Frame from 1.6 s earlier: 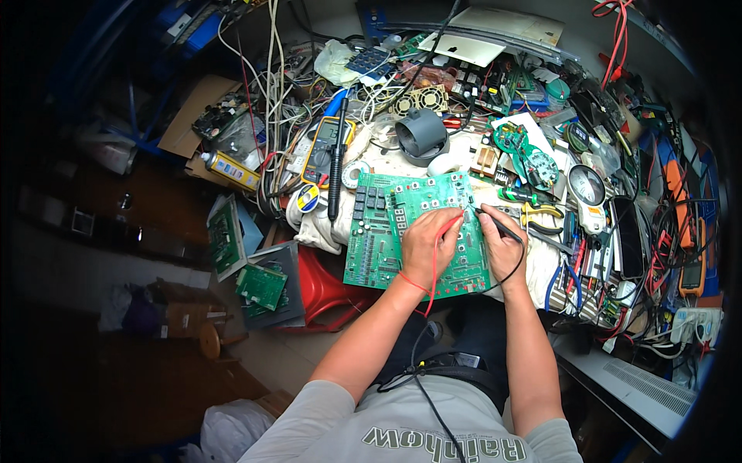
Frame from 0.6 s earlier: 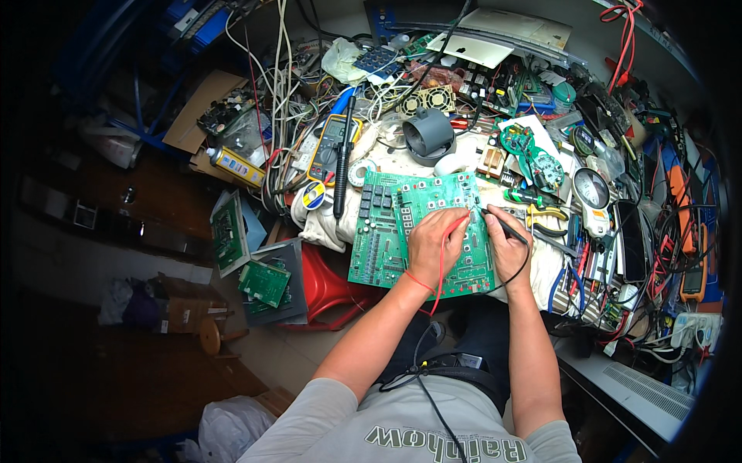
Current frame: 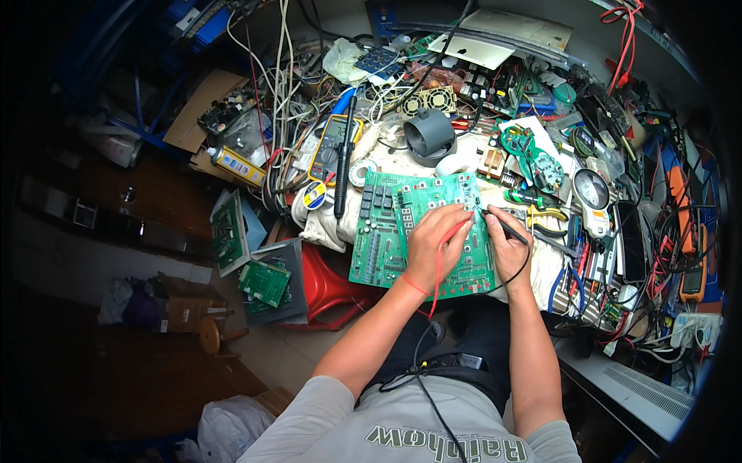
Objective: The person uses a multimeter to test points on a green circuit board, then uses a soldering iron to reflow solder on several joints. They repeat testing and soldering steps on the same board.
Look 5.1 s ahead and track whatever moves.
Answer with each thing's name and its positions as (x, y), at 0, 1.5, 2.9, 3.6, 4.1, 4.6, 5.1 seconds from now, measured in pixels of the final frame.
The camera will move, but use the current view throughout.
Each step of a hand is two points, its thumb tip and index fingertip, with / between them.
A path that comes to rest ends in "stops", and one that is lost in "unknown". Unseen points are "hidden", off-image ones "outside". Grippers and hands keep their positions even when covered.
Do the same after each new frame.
red multimeter probe: (453, 230) (347, 188) (452, 238) stops
black soldering iron: (343, 164) (367, 141) (358, 153) stops
left hand: (465, 221)/(466, 211) (357, 172)/(356, 154) (464, 229)/(464, 216) (464, 228)/(465, 217) unknown

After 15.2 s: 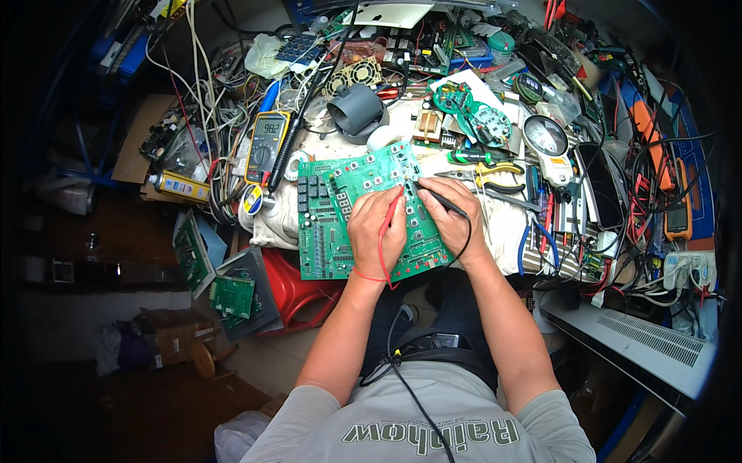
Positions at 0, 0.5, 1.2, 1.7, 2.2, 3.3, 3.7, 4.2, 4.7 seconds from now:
red multimeter probe: (391, 210) (390, 210) (389, 211) (386, 213) (386, 211) (389, 298) (280, 293) (168, 276) (238, 114)
left hand: (401, 200)/(399, 190) (401, 200)/(399, 190) (401, 201)/(397, 191) (399, 201)/(396, 191) (399, 202)/(395, 191) (409, 287)/(411, 271) (353, 295)/(383, 277) (181, 280)/(190, 272) (237, 129)/(235, 121)
right hand: (422, 195)/(424, 181) (421, 195)/(423, 181) (425, 193)/(427, 181) (423, 193)/(425, 181) (422, 194)/(423, 182) (397, 307)/(377, 298) (373, 334)/(346, 318) (435, 302)/(426, 280) (486, 296)/(493, 272)

